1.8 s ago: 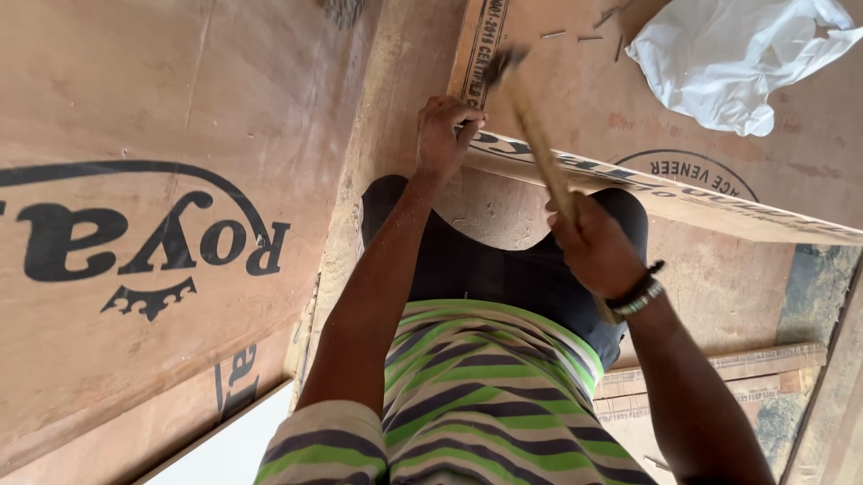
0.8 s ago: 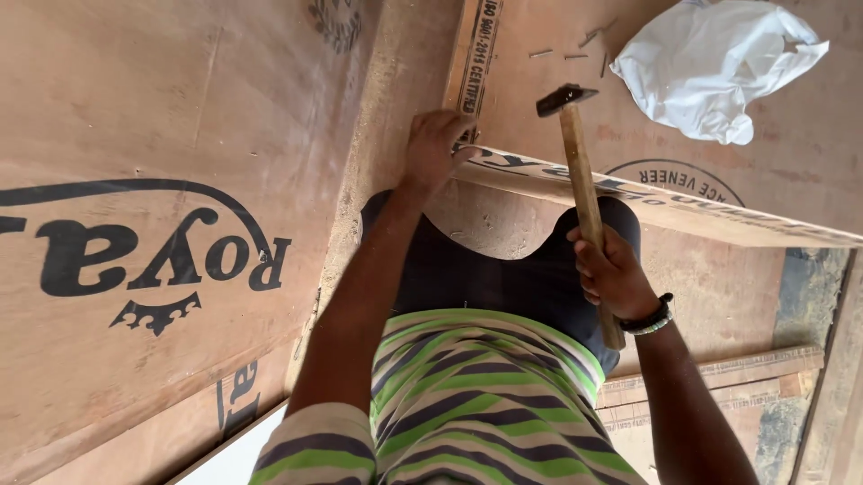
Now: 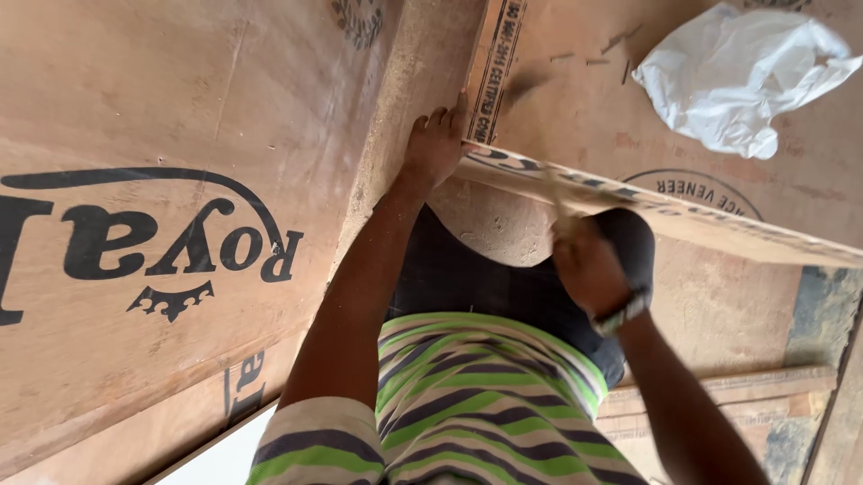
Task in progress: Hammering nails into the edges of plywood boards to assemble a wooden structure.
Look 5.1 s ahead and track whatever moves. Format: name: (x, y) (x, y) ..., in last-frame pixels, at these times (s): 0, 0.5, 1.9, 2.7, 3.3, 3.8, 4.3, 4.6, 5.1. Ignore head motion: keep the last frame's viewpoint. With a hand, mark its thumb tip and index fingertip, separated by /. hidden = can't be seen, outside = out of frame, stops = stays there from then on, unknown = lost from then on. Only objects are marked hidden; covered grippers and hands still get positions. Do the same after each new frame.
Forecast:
wooden-handled hammer: (554, 195) (539, 206) (538, 212) (546, 213) (558, 185) (591, 163) (573, 158) (520, 224) (551, 204)
right hand: (558, 241)/(558, 236) (549, 243)/(545, 233) (537, 249)/(534, 254) (558, 251)/(557, 241) (553, 241)/(546, 241) (607, 220)/(582, 214) (566, 235)/(560, 228) (528, 255)/(537, 263) (553, 249)/(555, 259)

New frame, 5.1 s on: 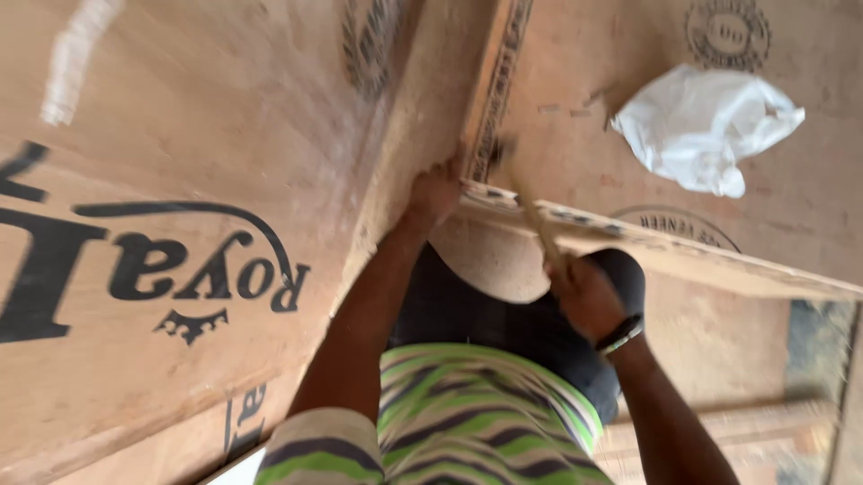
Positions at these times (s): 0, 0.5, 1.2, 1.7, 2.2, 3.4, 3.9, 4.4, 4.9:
wooden-handled hammer: (542, 232) (562, 184) (532, 246) (592, 232) (659, 276) (715, 308) (712, 304) (707, 294) (658, 303)
small steel nail: (549, 106) (549, 106) (549, 106) (549, 106) (549, 106) (549, 106) (549, 106) (549, 106) (516, 88)
left hand: (470, 187)/(455, 136) (468, 184)/(451, 132) (469, 186)/(451, 134) (464, 186)/(453, 136) (499, 209)/(485, 138) (554, 208)/(555, 142) (560, 211)/(576, 153) (557, 204)/(563, 144) (494, 84)/(491, 101)
right hand: (546, 274)/(549, 284) (554, 237)/(551, 247) (540, 265)/(544, 266) (584, 269)/(576, 271) (639, 303)/(630, 302) (702, 305)/(687, 305) (705, 301)/(691, 301) (679, 309)/(667, 315) (639, 320)/(627, 324)

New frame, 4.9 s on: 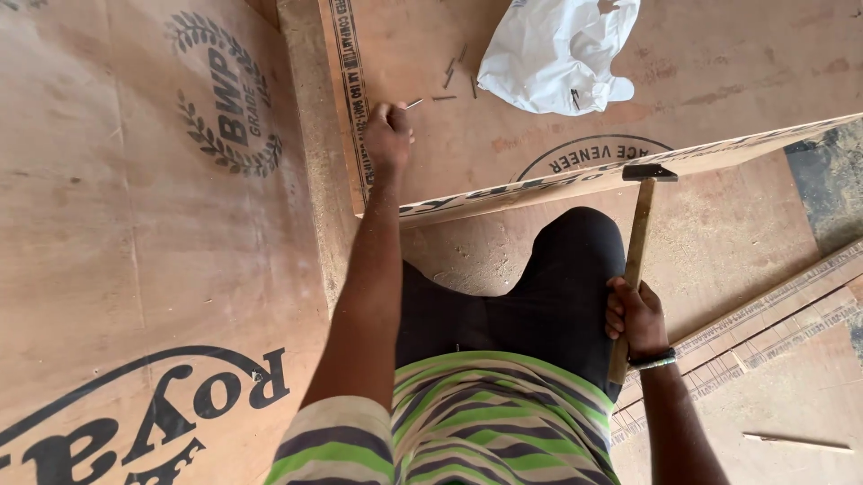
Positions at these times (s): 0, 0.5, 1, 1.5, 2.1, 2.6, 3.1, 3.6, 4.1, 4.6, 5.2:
wooden-handled hammer: (635, 256) (633, 262) (632, 255) (635, 251) (638, 251) (544, 236) (551, 194) (552, 197) (532, 227) (536, 229) (534, 237)
small steel nail: (413, 104) (416, 112) (388, 157) (466, 169) (470, 173) (470, 175) (469, 176) (468, 176) (467, 172) (470, 173) hidden
left hand: (400, 103)/(405, 119) (420, 119)/(397, 101) (398, 151)/(398, 151) (481, 168)/(473, 168) (482, 173)/(471, 173) (481, 179)/(467, 176) (479, 181)/(469, 178) (481, 179)/(469, 179) (483, 176)/(470, 177) (481, 172)/(468, 172) (462, 192)/(440, 138)
right hand: (621, 280)/(612, 287) (621, 281)/(610, 289) (625, 267)/(611, 278) (628, 265)/(612, 276) (622, 275)/(612, 280) (549, 277)/(544, 267) (553, 259)/(550, 249) (549, 258)/(552, 249) (542, 257)/(547, 255) (543, 261)/(548, 257) (534, 279)/(532, 268)

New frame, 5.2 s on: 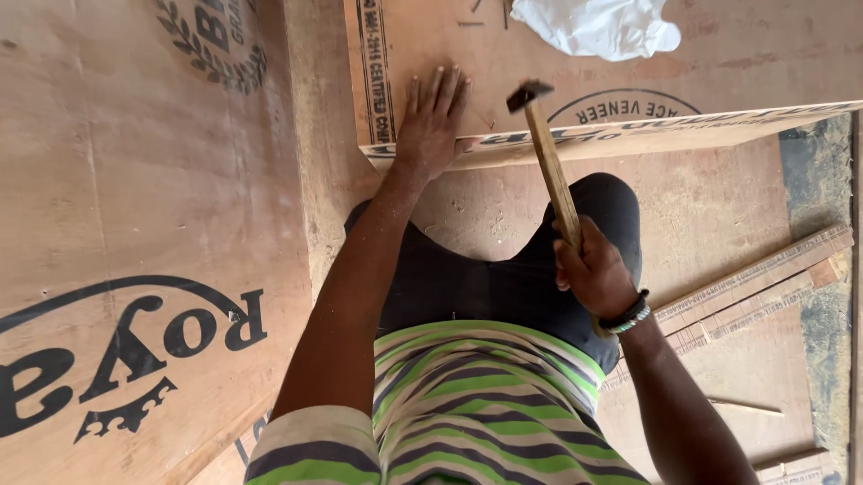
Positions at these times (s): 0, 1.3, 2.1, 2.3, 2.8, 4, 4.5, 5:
wooden-handled hammer: (561, 199) (574, 144) (544, 187) (603, 149) (595, 186) (565, 183) (564, 172) (566, 158)
right hand: (556, 244)/(553, 233) (568, 204)/(568, 204) (541, 214)/(551, 216) (571, 214)/(576, 205) (584, 203)/(590, 194) (588, 201)/(594, 187) (575, 203)/(582, 201) (575, 190)/(584, 188)

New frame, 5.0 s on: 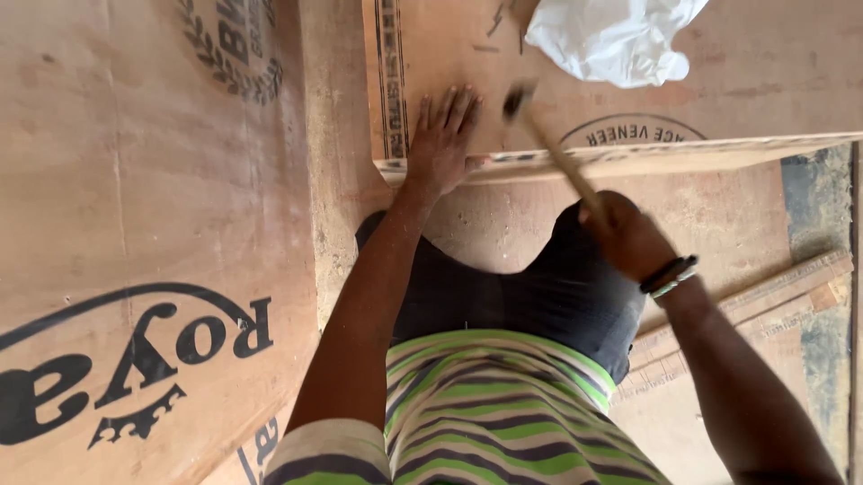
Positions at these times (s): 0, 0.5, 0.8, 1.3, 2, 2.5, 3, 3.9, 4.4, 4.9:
wooden-handled hammer: (576, 182) (645, 127) (582, 179) (608, 139) (559, 212) (580, 204) (601, 188) (617, 97) (616, 105) (624, 116)
left hand: (492, 166)/(477, 100) (492, 165)/(476, 98) (490, 164)/(474, 98) (491, 163)/(474, 97) (489, 167)/(473, 99) (482, 169)/(472, 99) (480, 173)/(469, 101) (467, 175)/(469, 97) (463, 176)/(463, 95) (427, 175)/(450, 103)
right hand: (585, 214)/(592, 212) (619, 191)/(615, 195) (590, 211)/(595, 211) (607, 203)/(604, 203) (569, 244)/(581, 247) (585, 233)/(592, 239) (604, 219)/(609, 214) (617, 120)/(637, 95) (623, 123)/(667, 108) (629, 136)/(674, 110)

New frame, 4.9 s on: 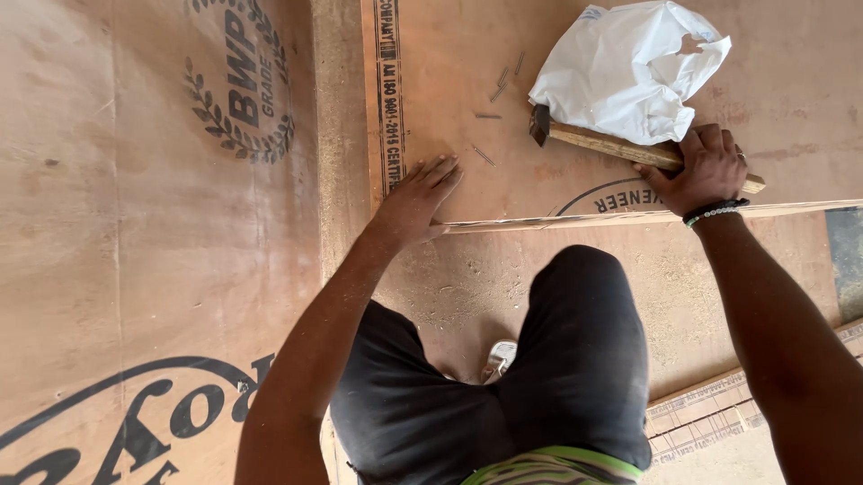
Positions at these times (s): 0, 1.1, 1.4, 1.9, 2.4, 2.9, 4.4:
wooden-handled hammer: (631, 152) (611, 115) (611, 116) (610, 117) (613, 118) (609, 123) (717, 241)
small steel nail: (483, 155) (483, 155) (483, 155) (483, 155) (483, 155) hidden (585, 162)
left hand: (443, 232)/(459, 164) (409, 209)/(428, 143) (400, 204)/(422, 143) (383, 166)/(372, 184) (370, 132)/(359, 161) (409, 143)/(390, 139) (589, 160)/(587, 157)
right hand: (640, 171)/(681, 143) (621, 132)/(662, 95) (620, 134)/(659, 98) (618, 136)/(646, 103) (620, 134)/(654, 105) (612, 137)/(649, 98) (750, 258)/(717, 280)

